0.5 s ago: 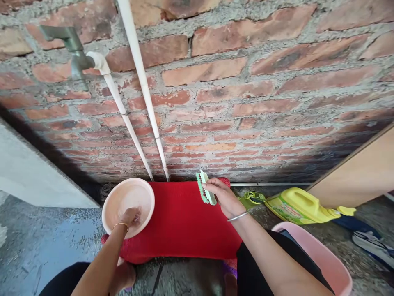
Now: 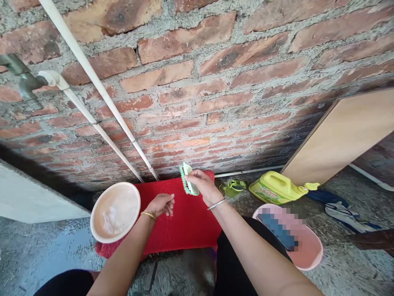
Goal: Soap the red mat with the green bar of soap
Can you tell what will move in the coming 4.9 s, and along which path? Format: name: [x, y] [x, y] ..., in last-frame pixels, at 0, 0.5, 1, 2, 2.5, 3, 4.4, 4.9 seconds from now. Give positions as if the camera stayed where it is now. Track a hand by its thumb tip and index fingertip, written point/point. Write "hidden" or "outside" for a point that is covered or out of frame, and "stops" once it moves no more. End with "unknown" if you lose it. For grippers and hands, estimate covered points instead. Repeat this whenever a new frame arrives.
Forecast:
light green soap-shaped scrub brush: [189, 179] [180, 189] [166, 202] [154, 224] [166, 199] [154, 194] [181, 215] [185, 226]
left hand: [175, 193]/[171, 203] [170, 199]/[166, 204] [162, 201]/[166, 200] [157, 231]/[153, 218] [173, 204]/[165, 196] [161, 196]/[153, 190] [183, 226]/[176, 210] [186, 238]/[179, 220]
right hand: [182, 175]/[190, 177] [176, 195]/[179, 188] [168, 215]/[167, 207] [191, 205]/[193, 197] stops

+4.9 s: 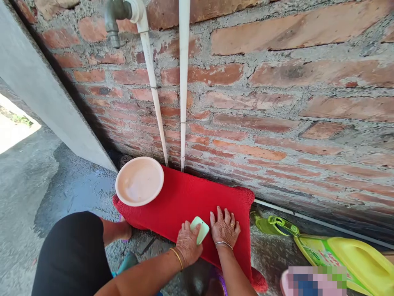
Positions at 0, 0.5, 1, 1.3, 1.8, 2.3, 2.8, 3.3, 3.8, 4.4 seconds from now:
light green soap-shaped scrub brush: [199, 230] [177, 228] [151, 221] [163, 224] [178, 232] [186, 230] [188, 225] [180, 214] [174, 202] [179, 196]
left hand: [196, 242]/[194, 220] [177, 243]/[175, 223] [156, 230]/[151, 216] [163, 236]/[161, 219] [177, 246]/[176, 225] [184, 242]/[182, 221] [188, 237]/[185, 218] [184, 228]/[180, 211] [180, 211]/[175, 199] [185, 206]/[180, 194]

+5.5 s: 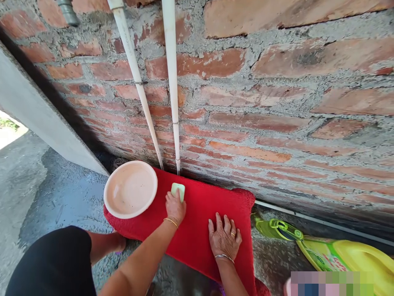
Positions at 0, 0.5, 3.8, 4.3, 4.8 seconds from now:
light green soap-shaped scrub brush: [177, 193] [173, 184] [195, 212] [222, 259] [220, 259]
left hand: [184, 203]/[178, 190] [180, 190]/[173, 181] [200, 225]/[194, 210] [216, 275]/[217, 248] [217, 280]/[217, 251]

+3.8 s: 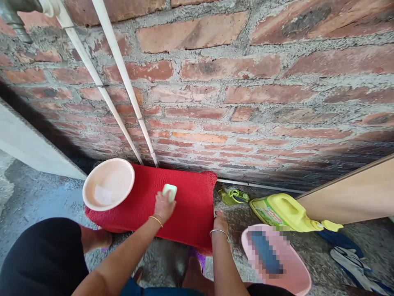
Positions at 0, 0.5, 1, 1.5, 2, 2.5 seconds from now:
light green soap-shaped scrub brush: [169, 193] [190, 225] [189, 225] [182, 207] [177, 190] [160, 207]
left hand: [173, 203]/[169, 193] [186, 237]/[188, 218] [186, 240]/[188, 220] [183, 221]/[181, 204] [182, 200]/[178, 189] [162, 219]/[162, 206]

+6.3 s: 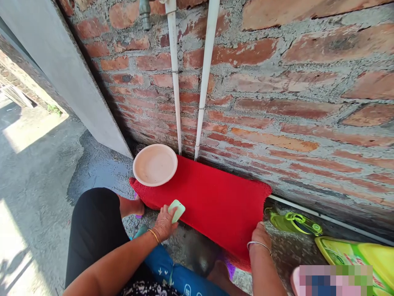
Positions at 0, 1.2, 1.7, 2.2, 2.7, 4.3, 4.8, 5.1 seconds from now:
light green soap-shaped scrub brush: [176, 210] [153, 193] [171, 194] [175, 195] [194, 215] [207, 217] [190, 190] [213, 201]
left hand: [173, 222]/[174, 207] [162, 192]/[151, 190] [178, 201]/[171, 190] [182, 204]/[176, 192] [192, 229]/[191, 213] [206, 231]/[205, 212] [197, 200]/[191, 189] [213, 214]/[211, 200]

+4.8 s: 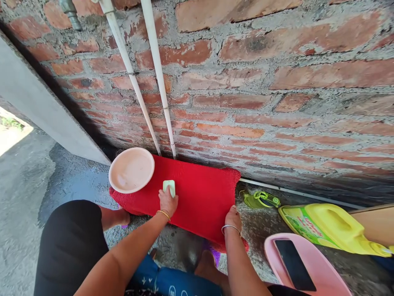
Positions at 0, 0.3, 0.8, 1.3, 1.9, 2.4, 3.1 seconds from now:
light green soap-shaped scrub brush: [169, 189] [190, 195] [204, 207] [176, 182] [171, 211] [167, 211] [208, 220]
left hand: [176, 198]/[170, 187] [191, 208]/[188, 195] [199, 216]/[200, 199] [181, 192]/[176, 181] [162, 219]/[173, 210] [157, 221]/[165, 201] [150, 207]/[147, 193]
right hand: [233, 204]/[230, 211] [234, 204]/[229, 209] [234, 205]/[230, 211] [234, 204]/[229, 210] [178, 209]/[175, 194] [171, 221]/[171, 206] [194, 221]/[208, 220]

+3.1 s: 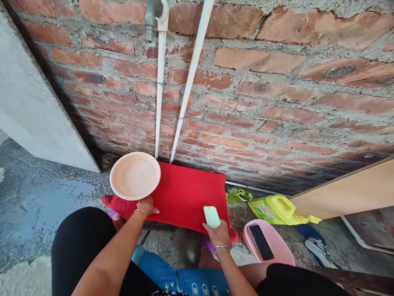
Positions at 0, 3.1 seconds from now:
light green soap-shaped scrub brush: [212, 217] [236, 229]
right hand: [200, 220]/[210, 217] [236, 227]/[239, 228]

